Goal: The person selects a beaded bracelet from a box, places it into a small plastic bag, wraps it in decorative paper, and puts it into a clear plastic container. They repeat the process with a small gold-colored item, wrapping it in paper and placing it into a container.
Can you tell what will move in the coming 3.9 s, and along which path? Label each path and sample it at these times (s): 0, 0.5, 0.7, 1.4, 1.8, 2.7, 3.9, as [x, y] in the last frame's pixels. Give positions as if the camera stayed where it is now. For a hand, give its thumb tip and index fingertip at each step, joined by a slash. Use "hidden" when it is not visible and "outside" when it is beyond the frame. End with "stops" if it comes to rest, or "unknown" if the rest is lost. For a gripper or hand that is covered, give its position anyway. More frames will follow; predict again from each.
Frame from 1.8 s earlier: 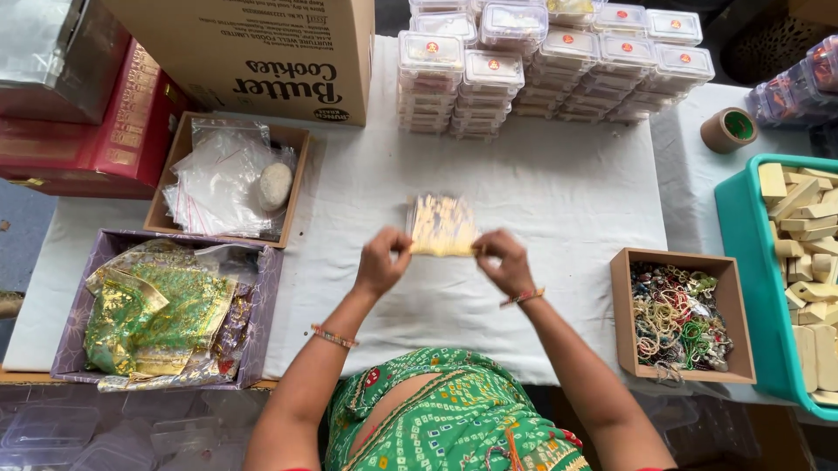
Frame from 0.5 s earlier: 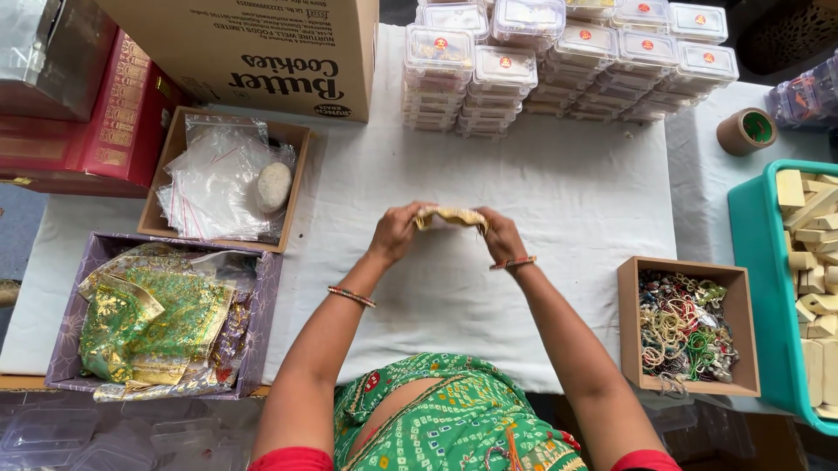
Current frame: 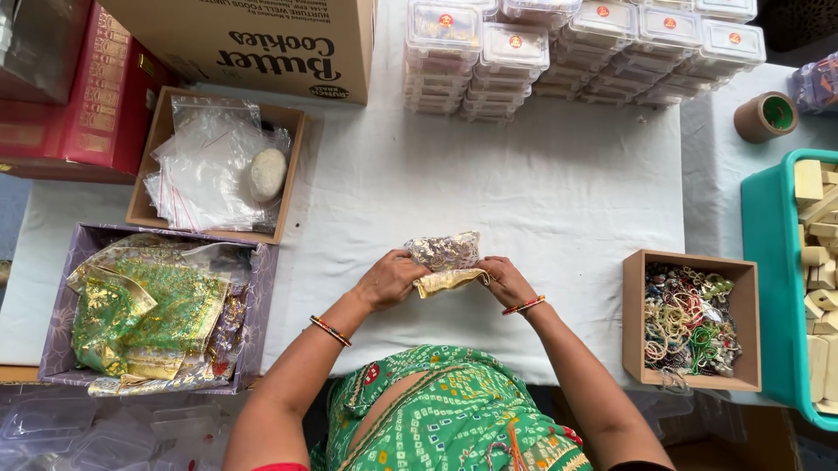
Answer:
gold and silver patterned wrapping: [445, 260] [447, 242] [446, 243] [436, 257] [420, 254] [426, 242] [473, 276]
left hand: [413, 279]/[427, 274] [417, 234]/[411, 231] [417, 232]/[410, 226] [424, 238]/[414, 234] [390, 239]/[384, 224] [410, 234]/[401, 221] [471, 277]/[464, 262]
right hand: [477, 275]/[473, 264] [468, 227]/[474, 222] [457, 227]/[471, 214] [431, 240]/[438, 234] [435, 220]/[431, 223] [441, 238]/[444, 225] [483, 281]/[485, 264]

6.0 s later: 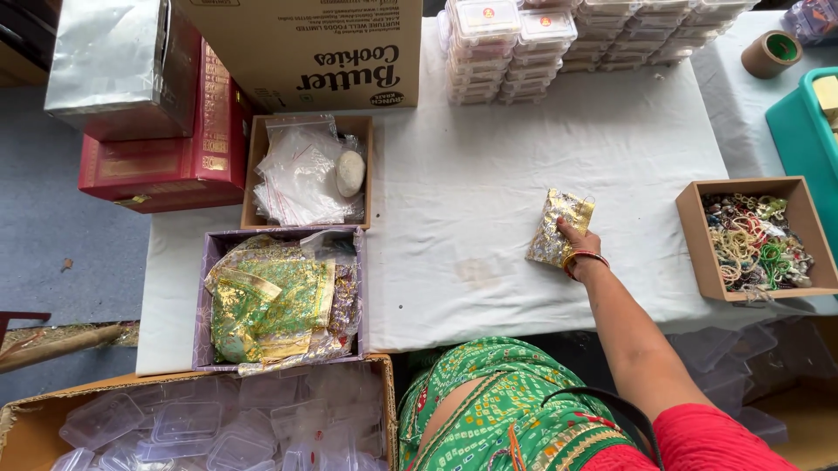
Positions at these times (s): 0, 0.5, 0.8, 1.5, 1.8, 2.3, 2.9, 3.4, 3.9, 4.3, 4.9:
gold and silver patterned wrapping: [559, 228] [568, 230] [580, 238] [618, 238] [580, 205] [550, 220] [558, 217] [548, 222] [555, 219] [571, 216] [554, 216]
clear plastic lidded container: hidden [461, 212] [522, 188] [534, 183] [553, 204] [561, 207] [558, 211] [551, 214] [554, 213] [570, 215] [554, 215]
right hand: [558, 219]/[563, 225] [570, 220]/[565, 225] [583, 231]/[576, 232] [620, 236]/[611, 236] [589, 215]/[583, 195] [553, 220]/[553, 211] [582, 208]/[577, 199] [567, 212]/[561, 202] [576, 240]/[579, 222] [581, 233]/[597, 188] [569, 248]/[566, 206]

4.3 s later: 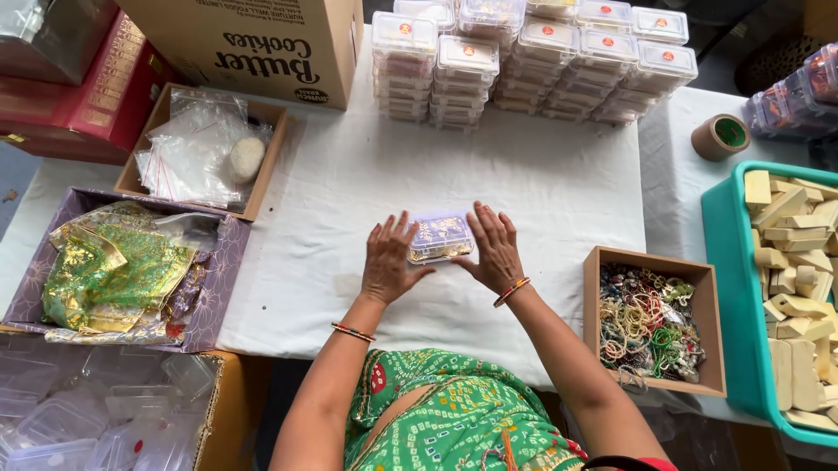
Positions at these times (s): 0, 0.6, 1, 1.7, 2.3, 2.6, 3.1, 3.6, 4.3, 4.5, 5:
gold and silver patterned wrapping: [440, 238] [438, 236] [438, 234] [437, 230] [435, 227] [505, 164] [505, 127] [495, 141] [391, 129] stops
clear plastic lidded container: [440, 237] [438, 235] [438, 233] [437, 229] [436, 228] [506, 164] [507, 127] [497, 141] [392, 129] stops
left hand: [432, 267]/[413, 225] [425, 272]/[429, 236] [441, 266]/[433, 212] [432, 264]/[435, 217] [430, 272]/[410, 212] [430, 266]/[415, 225] stops
right hand: [452, 259]/[470, 215] [448, 272]/[453, 229] [438, 275]/[446, 215] [447, 259]/[437, 216] [450, 253]/[452, 216] [507, 191]/[509, 159] [514, 150]/[514, 121] [503, 168]/[503, 140] [402, 155]/[398, 130] [399, 155]/[396, 129] [408, 194]/[416, 147]

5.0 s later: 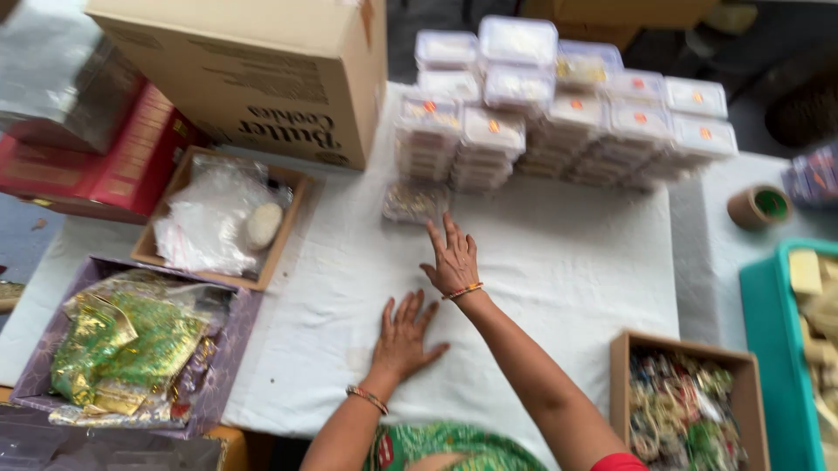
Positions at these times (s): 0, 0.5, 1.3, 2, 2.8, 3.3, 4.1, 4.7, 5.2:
pale gold beaded string: hidden hidden [654, 361] [470, 278] [432, 267] [451, 261] [431, 279] [438, 292] [441, 295]
left hand: [447, 344]/[432, 299] [443, 331]/[429, 289] [543, 350]/[545, 319] [474, 247]/[486, 244] [439, 239]/[448, 235] [447, 243]/[451, 261] [436, 269]/[438, 271] [438, 275]/[442, 284] [434, 286]/[436, 293]
right hand: [424, 266]/[433, 221] [702, 379]/[713, 373] [664, 353]/[659, 348] [485, 286]/[485, 286] [444, 265]/[438, 277] [469, 255]/[472, 254] [444, 268]/[443, 259] [448, 281]/[449, 277] [450, 288]/[455, 287]

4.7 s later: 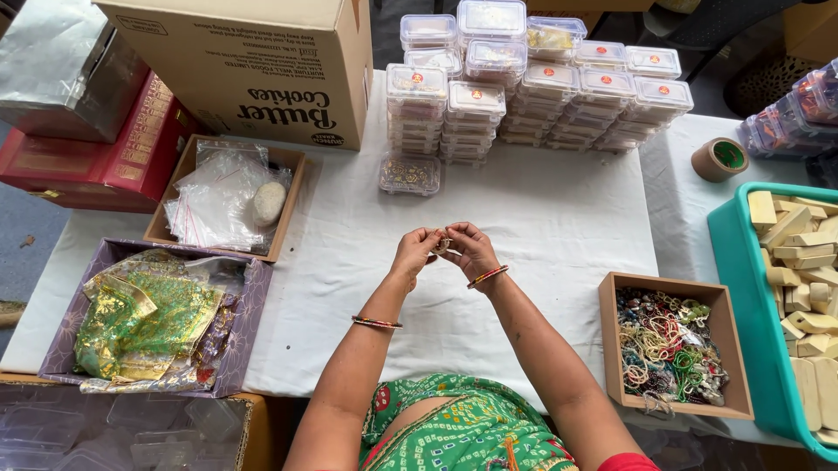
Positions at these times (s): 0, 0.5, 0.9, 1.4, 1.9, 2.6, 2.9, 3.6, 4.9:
left hand: [440, 229]/[444, 238] [437, 239]/[440, 246] [442, 256]/[438, 263] [436, 241]/[438, 230] [439, 250]/[445, 243] [433, 235]/[440, 238] [446, 248]/[441, 255] [419, 225]/[426, 220] [425, 219]/[436, 223]
right hand: [450, 232]/[451, 229] [452, 240]/[456, 239] [450, 239]/[456, 240] [438, 252]/[448, 244] [445, 247]/[442, 235] [467, 245]/[471, 228] [444, 254]/[442, 245] [456, 258]/[451, 261] [446, 250]/[445, 260]

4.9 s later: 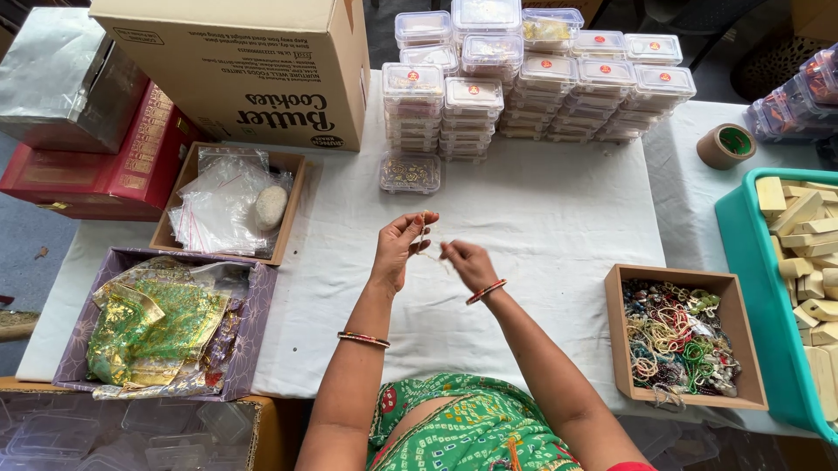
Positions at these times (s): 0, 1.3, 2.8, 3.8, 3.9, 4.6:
pale gold beaded string: [427, 243] [429, 232] [434, 243] [449, 256] stops
left hand: [419, 217]/[430, 220] [425, 221]/[436, 213] [433, 240]/[435, 245] [261, 216]/[243, 209] [236, 223]/[208, 214] [240, 204]/[236, 202]
right hand: [443, 247]/[442, 257] [441, 248]/[440, 248] [440, 245]/[438, 235] [455, 255]/[449, 245] stops

